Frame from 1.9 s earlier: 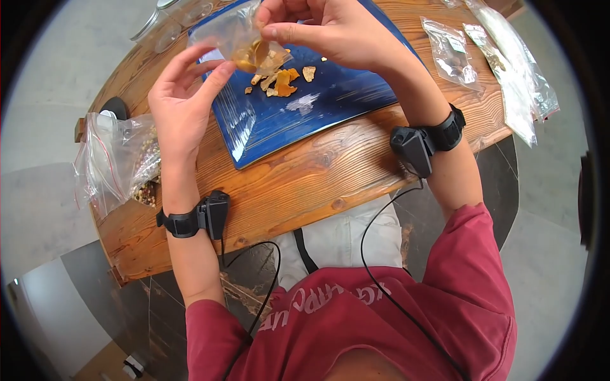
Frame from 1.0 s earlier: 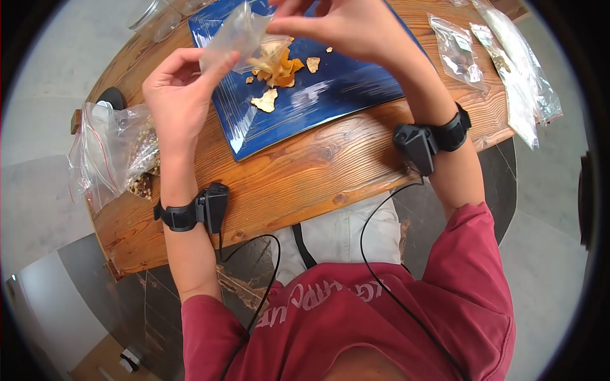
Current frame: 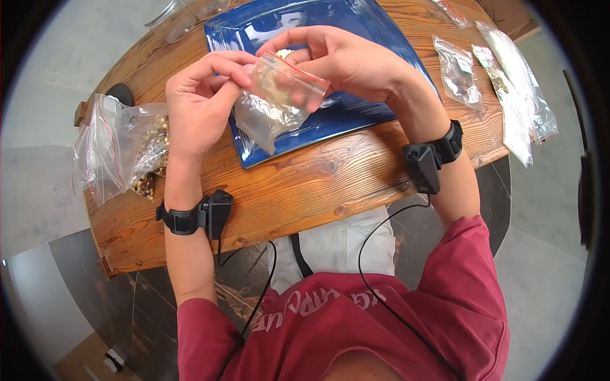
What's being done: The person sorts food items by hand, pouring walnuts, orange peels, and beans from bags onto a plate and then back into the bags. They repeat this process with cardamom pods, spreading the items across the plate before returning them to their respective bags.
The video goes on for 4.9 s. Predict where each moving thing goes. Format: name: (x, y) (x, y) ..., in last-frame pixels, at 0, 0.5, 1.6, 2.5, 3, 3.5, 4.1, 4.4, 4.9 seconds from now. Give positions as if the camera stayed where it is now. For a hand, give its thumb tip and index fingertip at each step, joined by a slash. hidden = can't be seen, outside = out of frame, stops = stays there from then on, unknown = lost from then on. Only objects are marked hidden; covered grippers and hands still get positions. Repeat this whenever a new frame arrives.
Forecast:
small clear zip bag: (276, 98) (263, 59) (269, 82) (224, 70) (243, 85) (210, 72) (222, 76) (188, 76) (241, 87)
left hand: (239, 78)/(249, 74) (225, 56)/(204, 36) (264, 95)/(268, 58) (223, 90)/(216, 52) (275, 93)/(253, 48) (244, 79)/(223, 39) (259, 83)/(243, 50) (229, 74)/(210, 41) (260, 96)/(245, 59)
right hand: (277, 70)/(262, 57) (285, 55)/(280, 35) (265, 93)/(266, 63) (283, 73)/(284, 61) (258, 72)/(261, 71) (277, 102)/(277, 93) (261, 57)/(265, 57) (284, 82)/(276, 72) (258, 71)/(259, 65)

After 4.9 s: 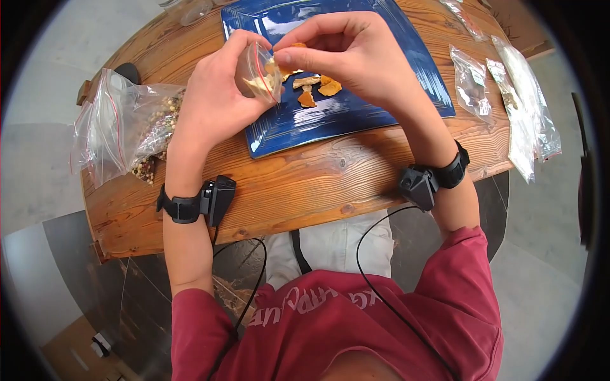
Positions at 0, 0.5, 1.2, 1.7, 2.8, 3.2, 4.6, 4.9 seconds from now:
small clear zip bag: (258, 74) (265, 69) (248, 64) (238, 61) (231, 61) (258, 81) (263, 86) (258, 88)
left hand: (277, 85)/(266, 46) (306, 84)/(273, 46) (252, 88)/(258, 43) (260, 72)/(248, 44) (263, 78)/(243, 45) (284, 96)/(266, 61) (303, 109)/(289, 67) (293, 105)/(283, 71)
right hand: (281, 59)/(282, 53) (275, 37)/(275, 32) (293, 72)/(280, 59) (306, 78)/(297, 62) (309, 100)/(310, 87) (287, 78)/(284, 72) (286, 75)/(282, 63) (295, 92)/(281, 82)

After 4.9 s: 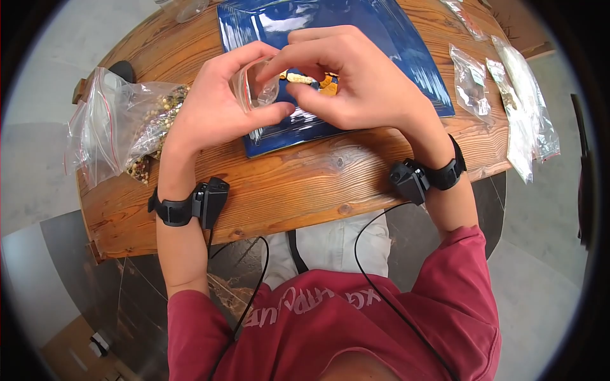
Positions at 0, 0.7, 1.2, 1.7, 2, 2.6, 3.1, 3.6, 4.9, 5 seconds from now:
small clear zip bag: (254, 86) (243, 66) (262, 77) (255, 75) (256, 76) (207, 66) (233, 59) (252, 68) (258, 73) (252, 66)
left hand: (290, 104)/(280, 69) (272, 79)/(265, 46) (294, 89)/(282, 50) (300, 86)/(284, 51) (297, 83)/(284, 48) (238, 47)/(220, 18) (268, 67)/(251, 32) (286, 79)/(271, 40) (286, 78)/(275, 43) (282, 73)/(266, 38)
right hand: (292, 90)/(278, 80) (324, 68)/(317, 55) (282, 53)/(290, 46) (275, 58)/(278, 52) (270, 68)/(261, 57) (339, 54)/(332, 44) (325, 83)/(328, 70) (304, 56)/(289, 39) (275, 60)/(270, 51) (296, 34)/(289, 23)

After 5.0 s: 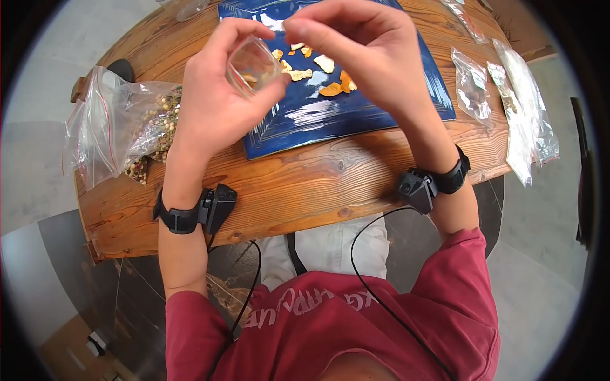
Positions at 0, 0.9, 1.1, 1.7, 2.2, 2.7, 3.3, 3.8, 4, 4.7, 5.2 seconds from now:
small clear zip bag: (254, 67) (263, 73) (243, 64) (241, 63) (261, 76) (208, 50) (259, 73) (255, 68) (257, 68) (234, 72) (254, 68)
left hand: (284, 75)/(269, 38) (283, 77)/(283, 26) (276, 69)/(257, 11) (269, 68)/(252, 17) (282, 74)/(278, 22) (241, 46)/(210, 8) (280, 83)/(277, 26) (280, 74)/(273, 21) (279, 77)/(271, 22) (280, 57)/(248, 1) (286, 83)/(274, 11)
right hand: (299, 35)/(292, 24) (282, 54)/(280, 52) (297, 56)/(294, 49) (301, 77)/(298, 70) (283, 57)/(271, 49) (296, 98)/(281, 89) (303, 53)/(296, 44) (309, 78)/(301, 68) (302, 67)/(302, 56) (326, 60)/(330, 45) (321, 57)/(326, 49)

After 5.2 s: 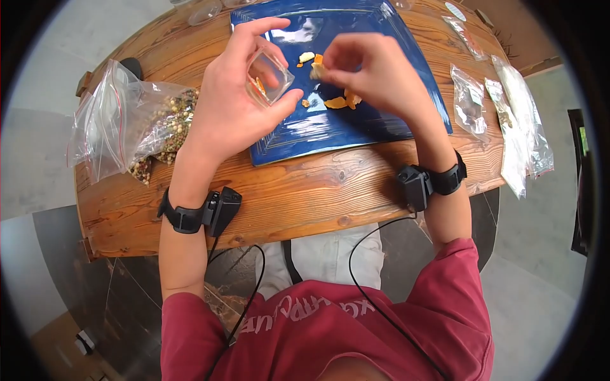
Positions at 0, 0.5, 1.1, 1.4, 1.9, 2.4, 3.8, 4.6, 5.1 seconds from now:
small clear zip bag: (268, 78) (280, 87) (263, 77) (286, 91) (276, 81) (267, 74) (262, 71) (277, 79) (266, 75)
left hand: (296, 94)/(291, 25) (308, 100)/(300, 31) (302, 90)/(287, 22) (309, 107)/(314, 37) (312, 102)/(309, 38) (307, 89)/(308, 35) (298, 79)/(290, 36) (307, 96)/(297, 41) (306, 89)/(290, 35)
right hand: (329, 71)/(333, 64) (309, 77)/(280, 71) (337, 105)/(338, 95) (310, 86)/(318, 71) (345, 77)/(349, 58) (344, 98)/(352, 90) (330, 78)/(321, 68) (314, 60)/(313, 50) (327, 70)/(314, 59)

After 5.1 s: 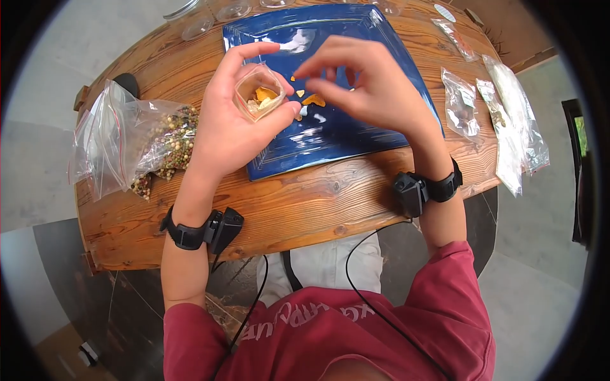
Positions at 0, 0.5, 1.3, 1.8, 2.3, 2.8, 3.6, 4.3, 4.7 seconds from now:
small clear zip bag: (258, 93) (264, 95) (272, 99) (256, 95) (261, 92) (259, 92) (275, 102) (258, 92) (258, 92)
dried orange peel pieces: (312, 98) (308, 101) (288, 78) (267, 97) (264, 98) (262, 97) (275, 105) (262, 96) (262, 96)
right hand: (318, 84)/(305, 75) (320, 95)/(319, 86) (317, 76)/(317, 65) (309, 82)/(301, 74) (305, 89)/(305, 77) (310, 87)/(304, 72) (302, 83)/(289, 70) (310, 91)/(306, 85) (312, 89)/(307, 85)

